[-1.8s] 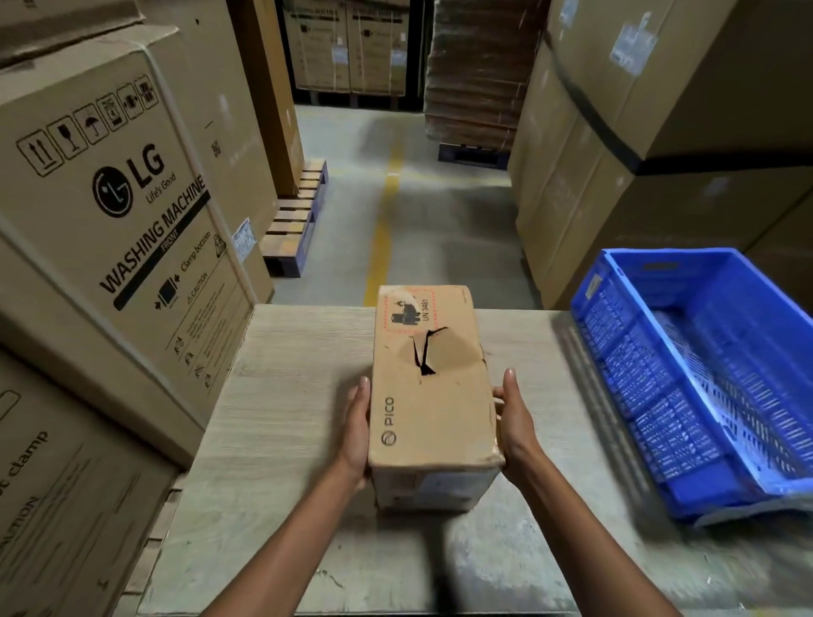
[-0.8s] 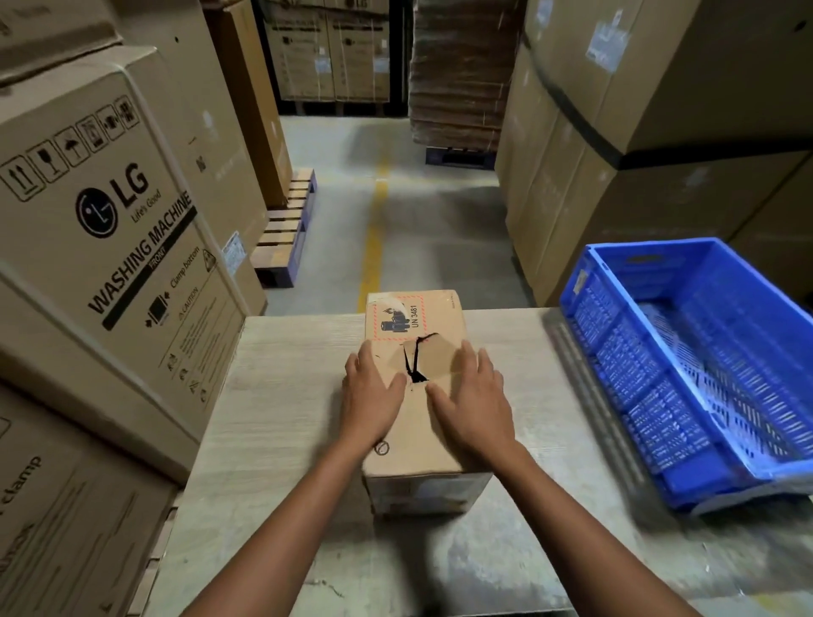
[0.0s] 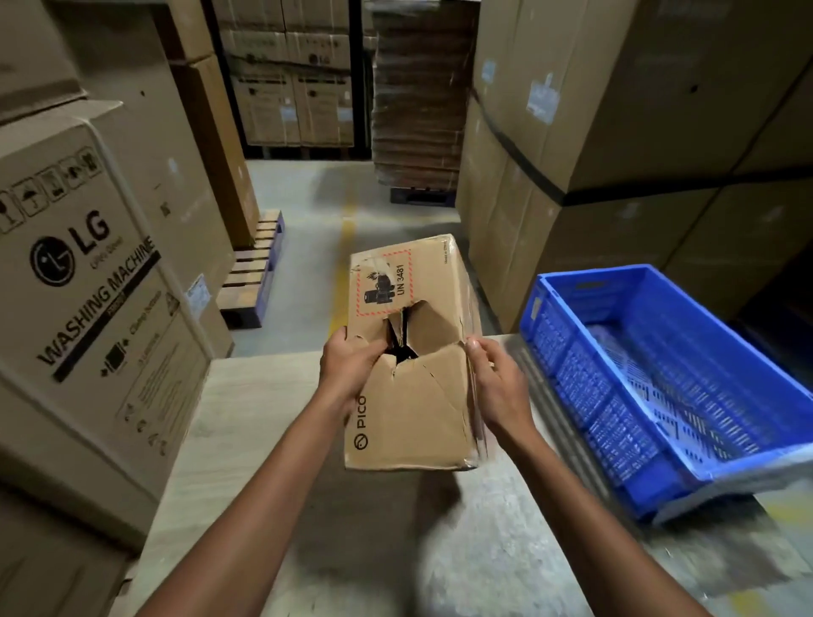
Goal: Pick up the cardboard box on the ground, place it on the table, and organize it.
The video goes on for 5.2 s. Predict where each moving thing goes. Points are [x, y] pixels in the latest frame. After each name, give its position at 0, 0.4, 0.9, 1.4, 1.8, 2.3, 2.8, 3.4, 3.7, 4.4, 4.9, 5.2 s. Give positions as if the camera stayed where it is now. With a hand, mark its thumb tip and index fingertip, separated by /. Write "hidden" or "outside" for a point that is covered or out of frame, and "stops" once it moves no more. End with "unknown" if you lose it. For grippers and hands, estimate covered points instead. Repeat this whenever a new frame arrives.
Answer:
torn PICO cardboard box: [414, 356] [500, 325] [660, 265] [716, 245] [656, 268] [631, 288] stops
left hand: [387, 342]/[371, 335] [456, 298]/[454, 285] [628, 185]/[604, 186] [662, 161]/[688, 183] [621, 220]/[620, 234] [644, 266]/[620, 253] [693, 277]/[665, 246] outside outside outside outside outside
right hand: [472, 339]/[465, 335] [582, 306]/[608, 307] [758, 244]/outside outside/[812, 235] [759, 237]/[737, 253] [701, 264]/[707, 247] [701, 291]/[717, 253] outside outside outside outside outside

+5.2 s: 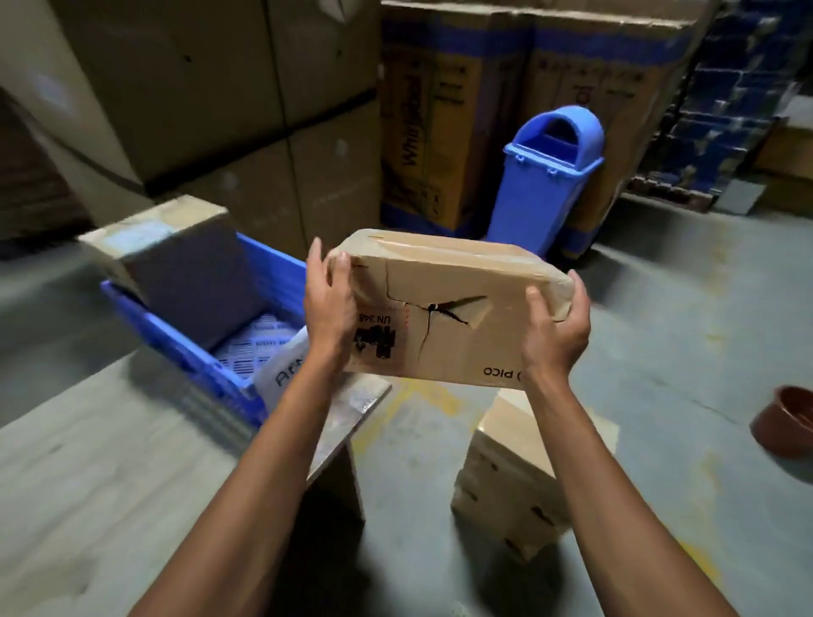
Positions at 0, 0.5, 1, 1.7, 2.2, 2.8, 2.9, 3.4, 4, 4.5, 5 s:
torn PICO cardboard box with pale tape: [447, 310] [69, 457] outside outside outside outside stops
left hand: [339, 252]/[324, 239] outside outside outside outside outside outside outside outside outside outside
right hand: [535, 287]/[572, 272] [160, 378]/[181, 324] [54, 499]/[61, 483] [31, 519]/[34, 502] outside outside outside outside outside outside outside

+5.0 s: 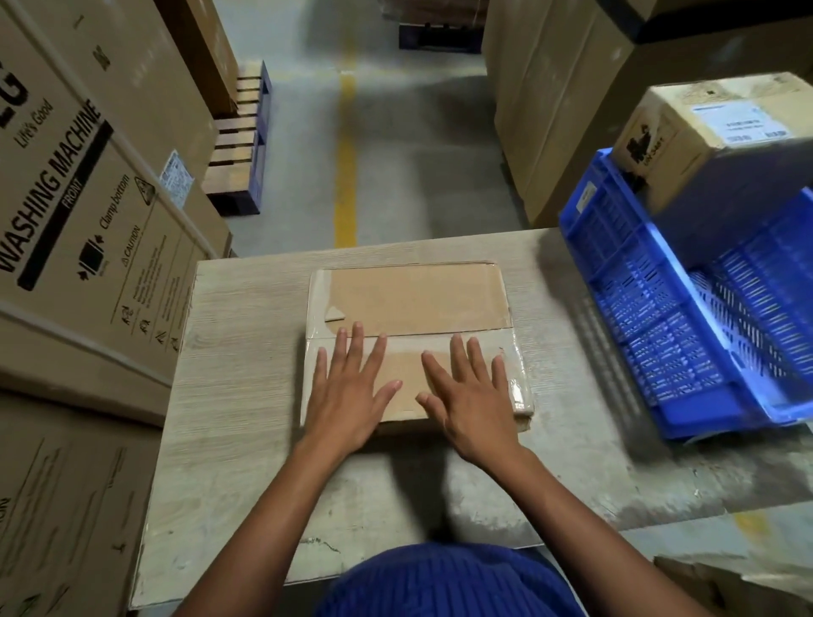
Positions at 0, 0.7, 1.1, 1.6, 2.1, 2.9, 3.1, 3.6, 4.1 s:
torn PICO cardboard box with pale tape: [412, 346] [412, 346] [411, 346] [415, 337] [418, 311] stops
left hand: [398, 377]/[380, 330] [394, 317]/[375, 283] [388, 308]/[348, 272] [325, 244]/[301, 235] [328, 317]/[309, 324] [358, 301]/[354, 301] [366, 281]/[357, 253] [419, 267]/[410, 240] [420, 306]/[418, 299]
right hand: [424, 391]/[427, 348] [406, 338]/[417, 307] [438, 315]/[454, 287] [480, 258]/[524, 230] [500, 311]/[530, 316] [377, 307]/[390, 299] [372, 298]/[380, 264] [415, 277]/[425, 241] [439, 302]/[451, 299]

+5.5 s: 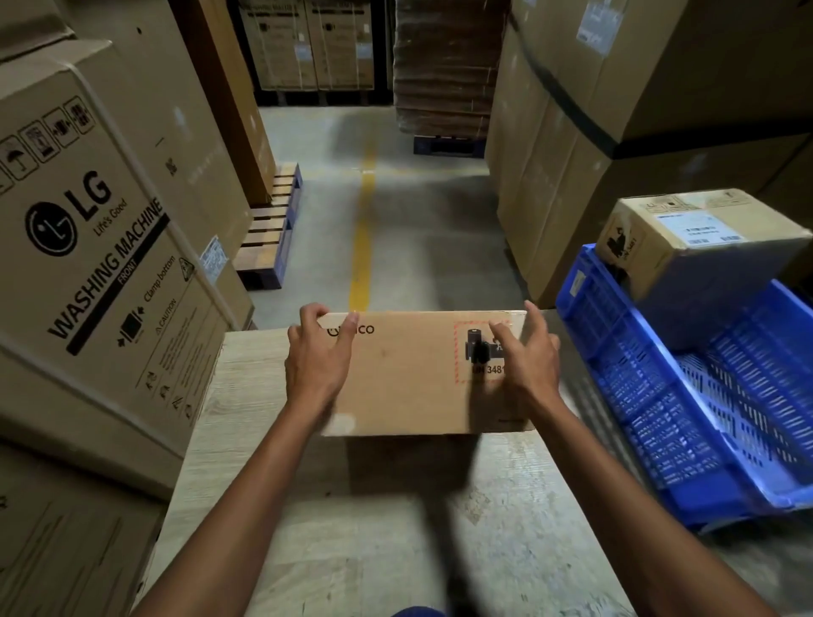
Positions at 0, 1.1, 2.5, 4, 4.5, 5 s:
torn PICO cardboard box with pale tape: [426, 374] [421, 398] stops
left hand: [352, 312]/[329, 312] [376, 429]/[372, 418] [411, 367]/[415, 346] [476, 432]/[477, 427] [467, 399]/[472, 379] [442, 371]/[436, 350]
right hand: [498, 321]/[530, 303] [394, 432]/[397, 427] [414, 379]/[427, 351] [488, 441]/[498, 438] [475, 402]/[482, 396] [449, 374]/[458, 354]

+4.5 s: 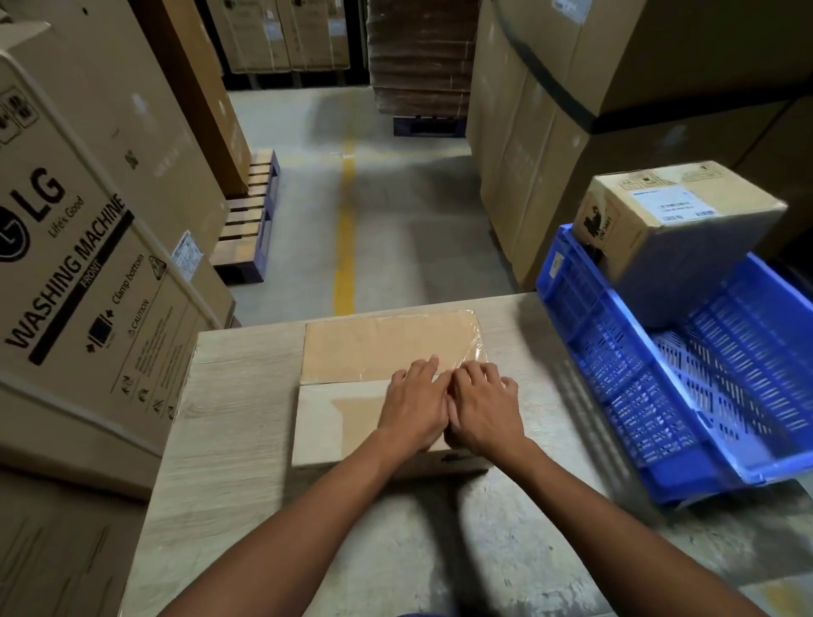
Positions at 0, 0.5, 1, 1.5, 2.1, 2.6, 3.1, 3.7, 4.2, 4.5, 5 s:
torn PICO cardboard box with pale tape: [394, 392] [394, 392] [396, 397] [395, 361] [404, 370] [404, 370] [404, 370] [404, 370] [406, 373] [422, 329] [400, 368]
left hand: [444, 390]/[449, 370] [417, 363]/[412, 341] [325, 343]/[300, 331] [298, 330]/[290, 336] [358, 353]/[363, 338] [364, 355]/[366, 333] [417, 358]/[416, 328] [400, 363]/[396, 345] [346, 345]/[311, 323] [357, 362]/[315, 334] [348, 310]/[341, 291]
right hand: [451, 394]/[460, 386] [425, 366]/[434, 344] [453, 328]/[487, 317] [480, 315]/[506, 335] [360, 354]/[364, 351] [373, 349]/[381, 352] [419, 336]/[421, 319] [430, 366]/[442, 344] [479, 339]/[487, 344] [485, 261]/[492, 250] [441, 317]/[445, 286]

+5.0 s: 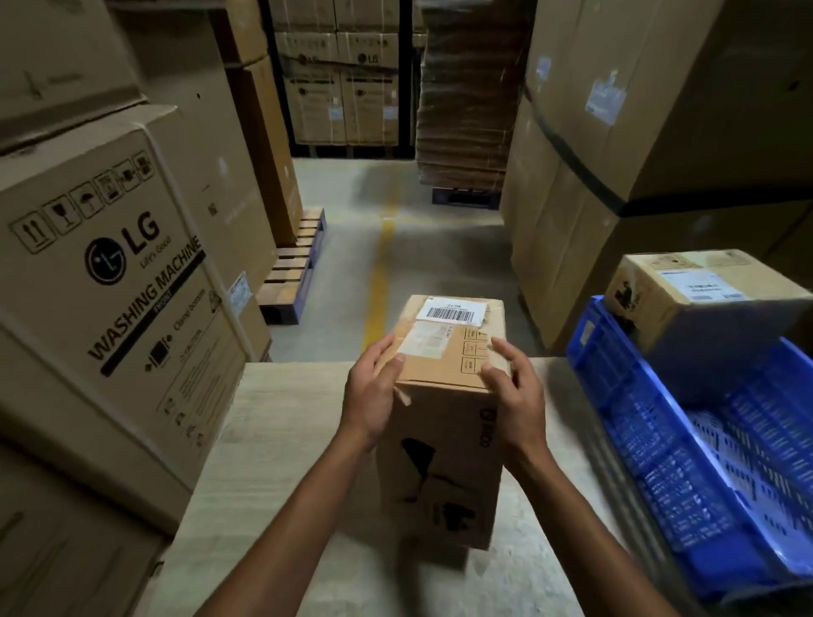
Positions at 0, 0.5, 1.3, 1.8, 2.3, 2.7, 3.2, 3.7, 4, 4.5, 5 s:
torn PICO cardboard box with pale tape: [442, 410] [430, 406] [431, 404] [431, 404] [431, 414] [429, 417] [435, 438] [431, 434] [429, 408] [428, 401] [423, 397]
left hand: [402, 351]/[394, 335] [396, 414]/[402, 401] [426, 390]/[427, 359] [429, 354]/[430, 326] [403, 356]/[407, 352] [339, 362]/[368, 364] [369, 415]/[408, 423] [372, 346]/[418, 370] [338, 317]/[382, 327] [360, 372]/[385, 377] [405, 410]/[410, 393]
right hand: [485, 365]/[489, 338] [459, 414]/[460, 397] [434, 400]/[446, 382] [433, 357]/[442, 342] [457, 366]/[459, 354] [526, 366]/[489, 390] [506, 414]/[481, 440] [482, 355]/[452, 368] [511, 327]/[473, 344] [492, 379]/[475, 394] [435, 409]/[435, 398]

